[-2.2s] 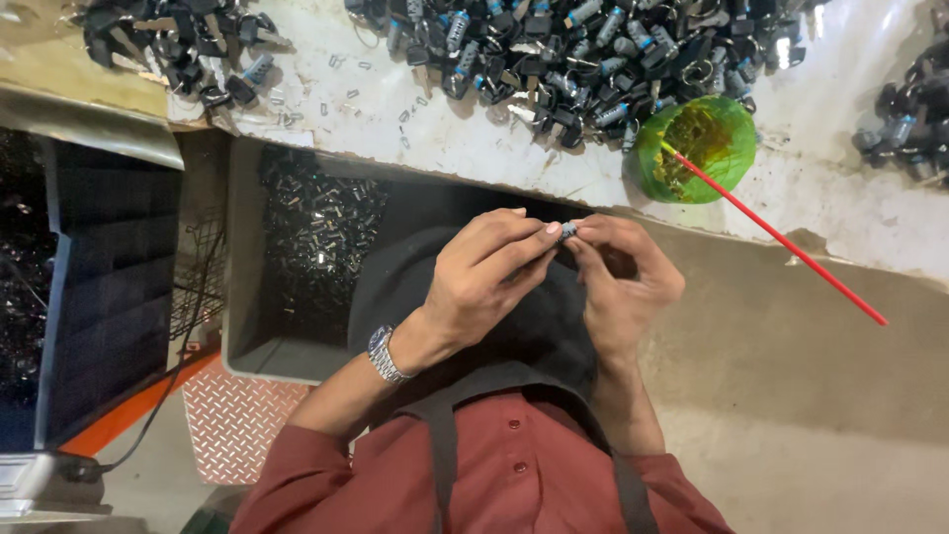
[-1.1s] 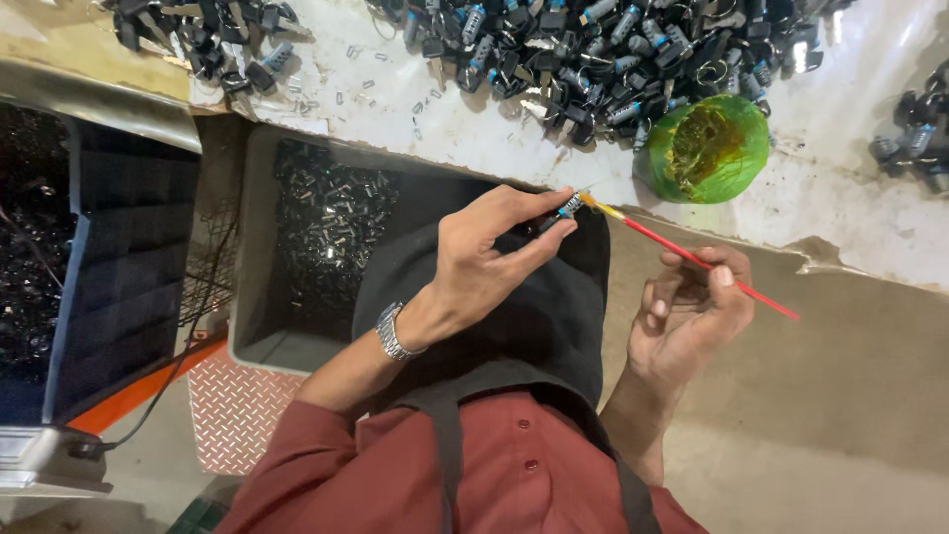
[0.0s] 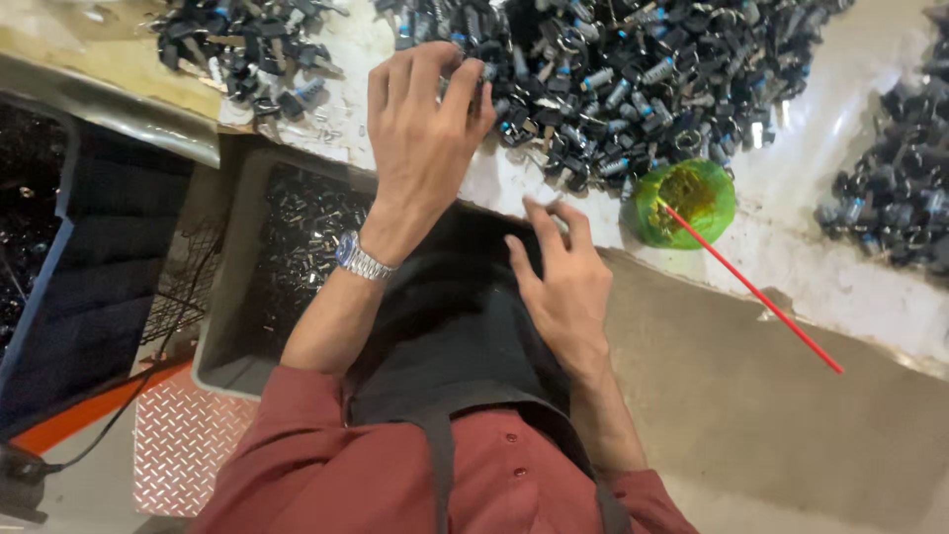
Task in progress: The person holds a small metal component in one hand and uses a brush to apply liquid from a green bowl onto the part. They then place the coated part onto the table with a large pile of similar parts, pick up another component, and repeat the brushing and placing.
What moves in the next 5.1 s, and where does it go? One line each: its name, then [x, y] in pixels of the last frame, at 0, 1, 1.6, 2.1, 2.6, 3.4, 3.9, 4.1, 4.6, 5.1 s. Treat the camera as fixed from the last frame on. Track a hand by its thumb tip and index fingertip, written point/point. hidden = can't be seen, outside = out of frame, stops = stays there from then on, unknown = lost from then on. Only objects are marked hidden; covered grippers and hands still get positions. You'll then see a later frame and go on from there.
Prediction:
red-handled paintbrush: [752, 288] [752, 288] [750, 283] [703, 298] [697, 310] [751, 283] stops
grey and blue lock cylinder with key: hidden [498, 122] [498, 122] [498, 122] [498, 122] [498, 122] [442, 165] [425, 174] [489, 200] [513, 216]
left hand: [482, 85]/[473, 61] [551, 277]/[556, 245] [557, 282]/[564, 245] [558, 260]/[561, 224] [565, 264]/[568, 228] [472, 205]/[472, 178] [445, 175]/[446, 145] [432, 188]/[436, 158] [482, 219]/[482, 184] [508, 237]/[504, 199]
right hand: [516, 246]/[533, 206] [573, 264]/[586, 260] [738, 284]/[734, 275] [737, 325]/[717, 307] [729, 332]/[707, 318] [712, 269]/[711, 266] [501, 237]/[518, 185] [521, 229]/[526, 209] [538, 210]/[543, 203] [540, 216]/[549, 207]

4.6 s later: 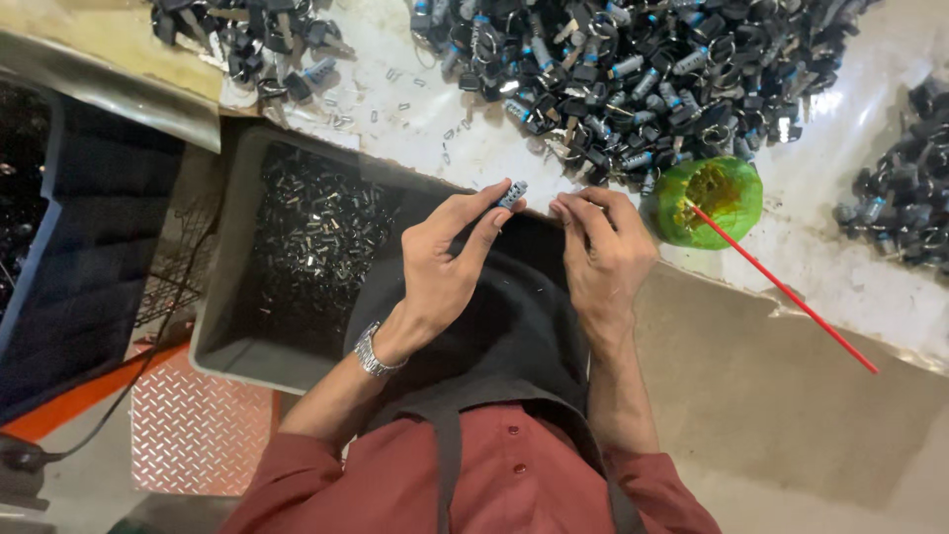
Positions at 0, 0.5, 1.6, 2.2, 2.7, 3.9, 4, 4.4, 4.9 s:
red-handled paintbrush: [781, 286] [781, 286] [781, 286] [777, 304] [793, 309] [766, 296] [760, 298] [745, 310] [745, 310]
grey and blue lock cylinder with key: [512, 196] [535, 213] [575, 249] [576, 255] [576, 242] hidden hidden hidden hidden
grey and blue lock cylinder with key: [517, 110] [517, 110] [517, 110] [517, 110] [517, 110] [517, 110] [517, 110] [518, 133] [529, 201]
left hand: [503, 216]/[505, 178] [528, 234]/[527, 195] [552, 270]/[567, 246] [564, 274]/[570, 241] [568, 258]/[574, 227] [463, 215]/[476, 190] [489, 187]/[503, 156] [519, 149]/[516, 123] [526, 200]/[547, 180]
right hand: [559, 205]/[565, 199] [560, 211]/[571, 203] [577, 263]/[588, 254] [786, 298]/[762, 283] [812, 326]/[784, 299] [753, 269]/[728, 269] [733, 269]/[723, 275] [546, 254]/[574, 215] [584, 251]/[592, 239]

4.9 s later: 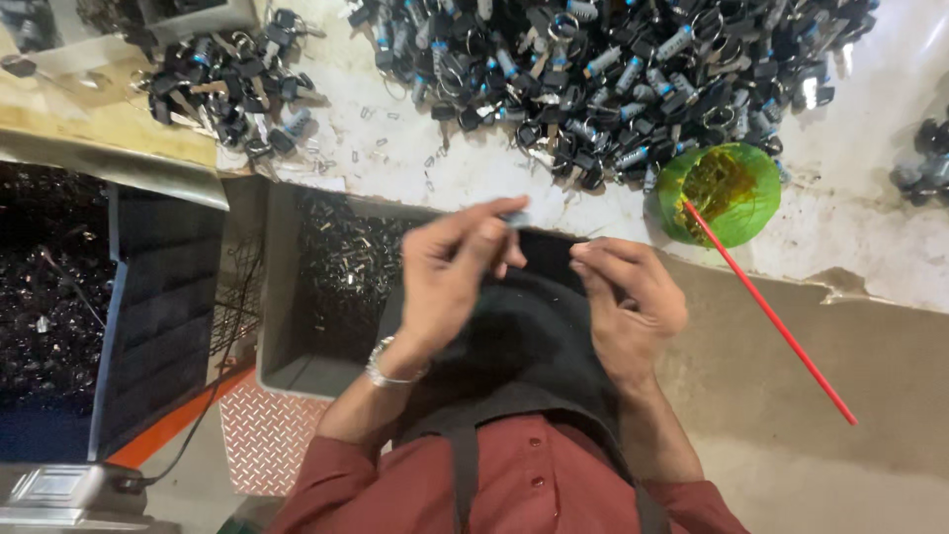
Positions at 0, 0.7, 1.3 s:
red-handled paintbrush: [770, 311] [770, 311] [811, 302]
grey and blue lock cylinder with key: [513, 220] [587, 273] [577, 258]
left hand: [502, 223]/[523, 199] [575, 295]/[579, 268] [576, 274]/[578, 238]
right hand: [580, 263]/[584, 252] [596, 285]/[611, 279] [860, 331]/[821, 303]

